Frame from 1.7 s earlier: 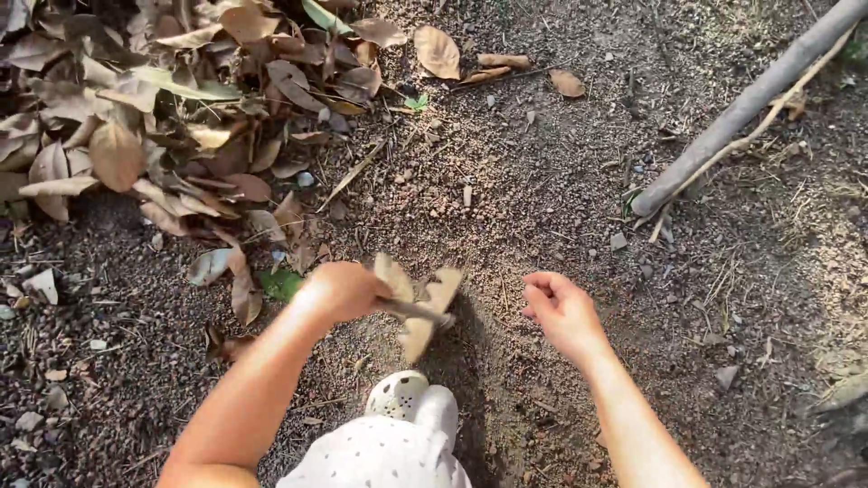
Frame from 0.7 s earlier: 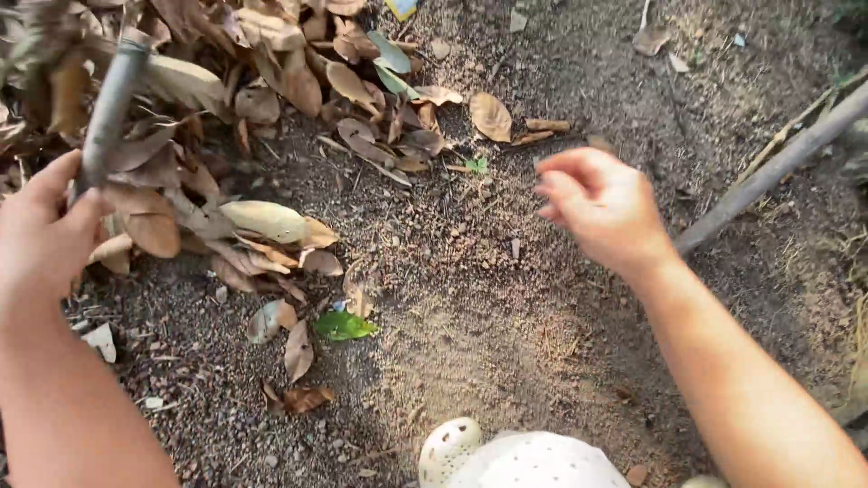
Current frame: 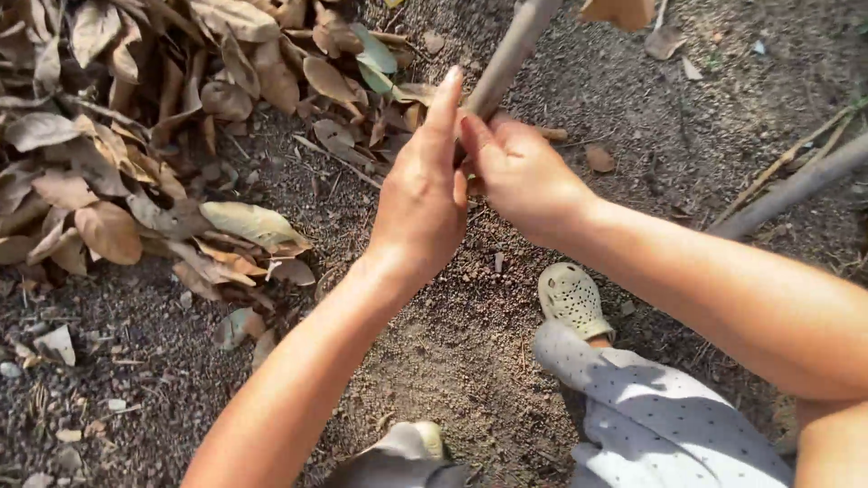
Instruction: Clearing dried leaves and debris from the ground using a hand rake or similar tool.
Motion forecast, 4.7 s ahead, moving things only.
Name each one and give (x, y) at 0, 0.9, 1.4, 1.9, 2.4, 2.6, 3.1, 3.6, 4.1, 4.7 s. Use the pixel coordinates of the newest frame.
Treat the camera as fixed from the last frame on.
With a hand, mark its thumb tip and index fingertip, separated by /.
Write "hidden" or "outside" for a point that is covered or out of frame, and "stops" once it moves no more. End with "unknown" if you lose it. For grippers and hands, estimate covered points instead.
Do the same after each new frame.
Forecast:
wooden hand rake: (507, 61) (494, 143) (695, 48) (485, 71) (489, 100) (491, 84) (471, 155) (123, 230) (91, 337) (209, 271)
pile of dried leaves: (156, 136) (156, 136) (156, 136) (156, 136) (156, 136) (156, 136) (156, 136) (57, 164) (11, 198) (29, 189)
left hand: (457, 170)/(446, 77) (423, 205)/(384, 157) (459, 227)/(425, 179) (457, 221)/(423, 174) (495, 218)/(482, 195) (483, 185)/(473, 178) (432, 195)/(424, 191) (121, 309)/(97, 295) (76, 397)/(82, 390) (185, 321)/(180, 324)
right hand: (460, 123)/(442, 145) (480, 165)/(477, 177) (663, 60)/(659, 64) (510, 118)/(503, 109) (492, 147)/(492, 155) (485, 162)/(484, 160) (490, 223)/(479, 215) (490, 222)/(480, 216) (483, 233)/(471, 228) (466, 251)/(454, 244)

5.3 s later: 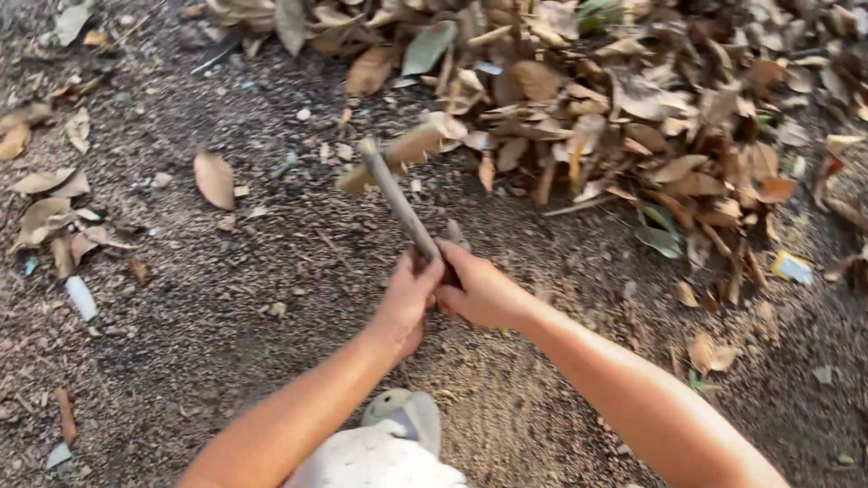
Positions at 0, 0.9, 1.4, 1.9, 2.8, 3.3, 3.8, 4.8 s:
wooden hand rake: (397, 198) (163, 177) (368, 46) outside (356, 22) outside outside outside
pile of dried leaves: (637, 108) (637, 108) outside outside outside (622, 6) outside outside
left hand: (440, 266)/(443, 255) (265, 260)/(227, 259) (287, 257)/(252, 242) (321, 145)/(298, 134) (461, 98)/(453, 99) (392, 115)/(390, 124) (374, 99)/(371, 115) outside
right hand: (443, 297)/(446, 244) (235, 172)/(221, 156) (413, 46)/(410, 38) (317, 18)/(310, 11) (425, 22)/(403, 9) outside (359, 14)/outside outside

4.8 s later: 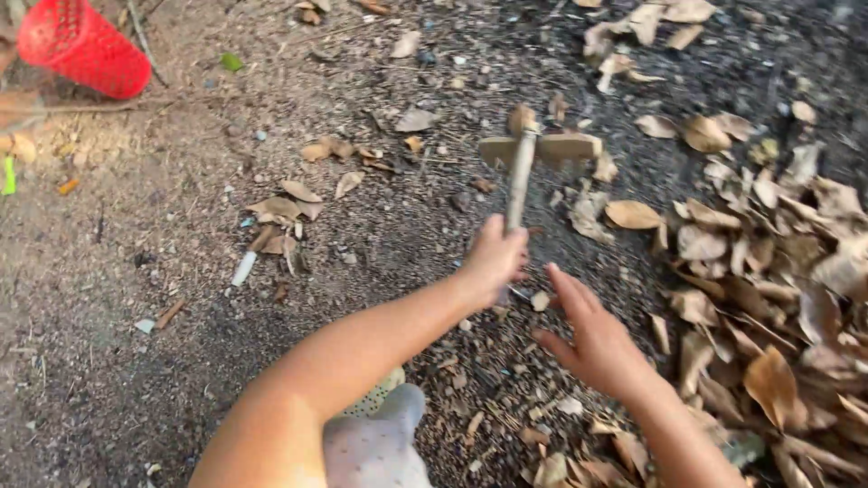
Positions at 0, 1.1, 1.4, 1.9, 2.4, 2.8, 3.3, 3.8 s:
wooden hand rake: (521, 176) (288, 146) (457, 173) (296, 247) (459, 207) (403, 262) (511, 193) (403, 126)
left hand: (518, 231)/(512, 229) (325, 157)/(296, 148) (458, 204)/(442, 179) (340, 249)/(310, 252) (462, 270)/(444, 235) (349, 228)/(335, 215) (402, 233)/(374, 211) (423, 252)/(396, 202)
right hand: (541, 333)/(559, 264) (485, 276)/(492, 255) (467, 278)/(470, 256) (503, 275)/(505, 258) (444, 308)/(455, 259) (445, 293)/(451, 287) (543, 243)/(556, 232) (432, 160)/(442, 148)

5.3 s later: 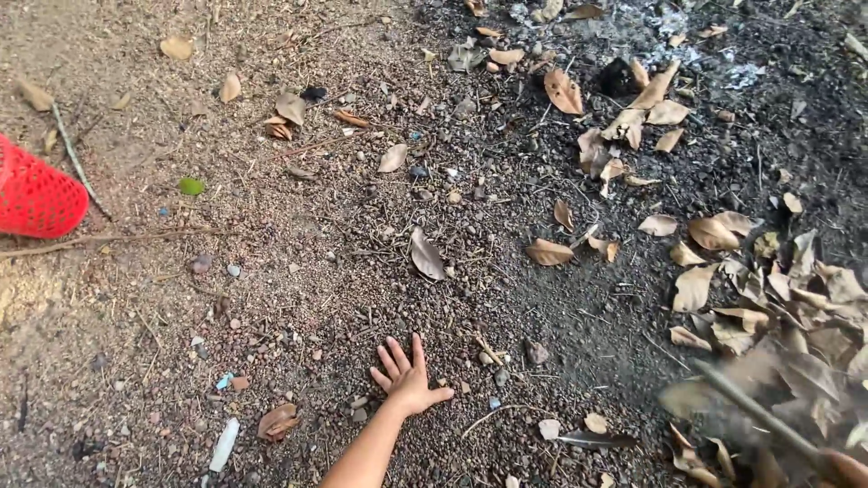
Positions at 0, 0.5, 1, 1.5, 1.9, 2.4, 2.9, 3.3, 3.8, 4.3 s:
wooden hand rake: (749, 407) (738, 453) outside outside outside outside outside outside outside outside
pile of dried leaves: (780, 373) (797, 386) outside outside outside outside outside outside outside outside
left hand: (456, 392)/(411, 333) (457, 393)/(414, 332) (506, 388)/(503, 335) outside outside outside outside outside outside outside
right hand: (811, 483)/(803, 448) outside/(761, 467) outside outside outside outside outside outside outside outside

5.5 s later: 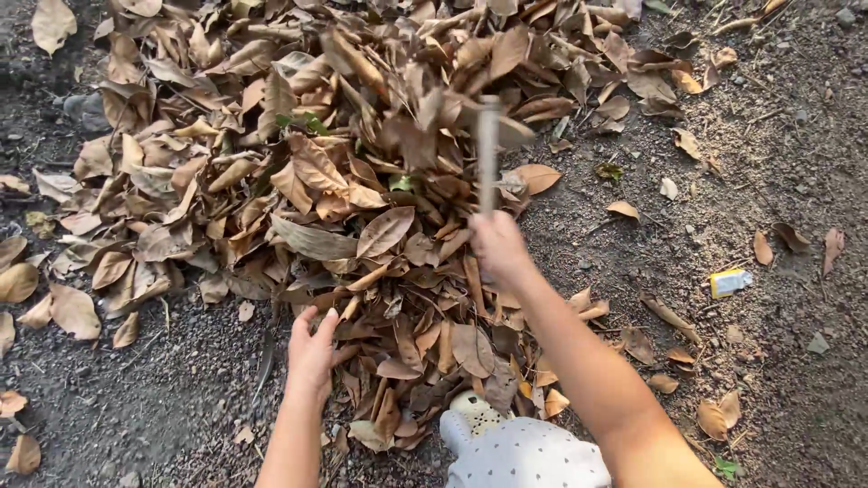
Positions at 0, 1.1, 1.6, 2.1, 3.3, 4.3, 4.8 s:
wooden hand rake: (488, 152) (481, 164) (769, 90) outside outside outside outside
pile of dried leaves: (339, 176) (332, 111) (332, 111) (332, 111) (332, 111) (332, 111) outside
left hand: (332, 312)/(319, 309) (244, 295)/(238, 285) (778, 389)/(733, 393) outside outside (692, 9)/outside (467, 10)/outside
right hand: (473, 220)/(479, 230) (447, 260)/(451, 270) outside unknown

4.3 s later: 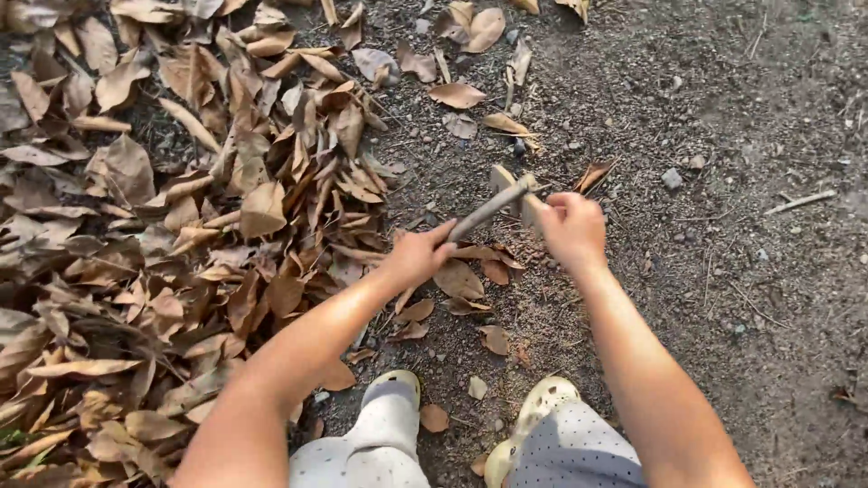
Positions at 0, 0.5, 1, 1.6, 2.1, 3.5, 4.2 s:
wooden hand rake: (491, 207) (209, 216) (465, 308) (277, 180) (286, 168) (470, 100) (490, 119)
pile of dried leaves: (176, 230) (120, 282) (77, 311) (77, 311) (69, 323) (177, 166) (177, 166)
left hand: (451, 249)/(453, 220) (174, 272)/(166, 242) (406, 314)/(430, 306) (234, 255)/(245, 215) (233, 220)/(255, 188) (422, 224)/(419, 181) (354, 258)/(351, 222)
right hand: (543, 215)/(554, 213) (486, 219)/(491, 212) (501, 207)/(501, 204) (489, 208)/(487, 206) (506, 222)/(503, 218) (421, 175)/(416, 184) (465, 174)/(460, 185)

